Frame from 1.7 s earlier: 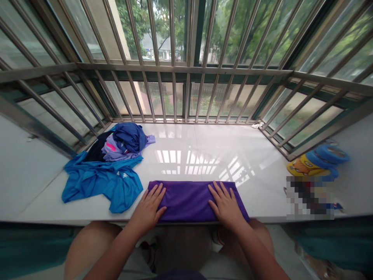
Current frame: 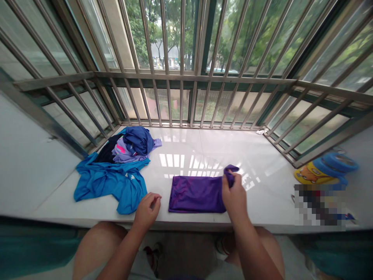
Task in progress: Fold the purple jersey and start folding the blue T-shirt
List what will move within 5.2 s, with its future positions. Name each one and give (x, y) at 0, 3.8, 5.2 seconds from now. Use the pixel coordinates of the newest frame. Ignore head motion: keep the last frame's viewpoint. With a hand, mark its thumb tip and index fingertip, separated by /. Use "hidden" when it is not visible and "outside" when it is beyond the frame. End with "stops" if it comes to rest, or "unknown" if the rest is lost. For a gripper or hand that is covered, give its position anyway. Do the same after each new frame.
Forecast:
purple jersey: (201, 194) (258, 166) (258, 166)
blue T-shirt: (112, 181) (144, 276) (182, 198)
left hand: (159, 198)/(161, 200) (83, 232)/(94, 243) (137, 148)/(130, 151)
right hand: (223, 177)/(226, 175) (209, 234)/(199, 228) (246, 158)/(246, 165)

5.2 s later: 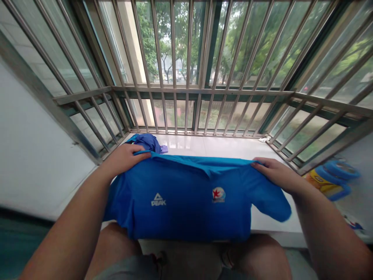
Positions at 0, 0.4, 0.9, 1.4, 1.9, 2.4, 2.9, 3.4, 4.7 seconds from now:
blue T-shirt: (191, 198) (196, 211) (196, 206) (193, 200) (195, 200) stops
left hand: (150, 154)/(143, 156) (179, 181)/(178, 174) (173, 189)/(172, 177) (173, 177)/(172, 168) (148, 179)/(146, 183) (165, 203)/(162, 190) (152, 202)/(156, 198) (157, 186)/(163, 182) (174, 175)/(171, 166)
right hand: (248, 164)/(248, 171) (209, 184)/(210, 175) (205, 188)/(208, 177) (201, 176)/(204, 167) (201, 175)/(204, 166) (201, 175)/(204, 166) (201, 175)/(204, 166) (201, 175)/(203, 166) (240, 181)/(243, 182)

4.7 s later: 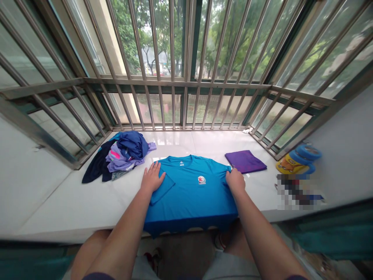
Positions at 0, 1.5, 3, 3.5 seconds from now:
left hand: (164, 172)/(161, 162) (164, 172)/(161, 163) (156, 167)/(154, 162) (156, 161)/(155, 162)
right hand: (228, 171)/(231, 172) (230, 187)/(225, 183) (207, 158)/(209, 157) (211, 158)/(210, 159)

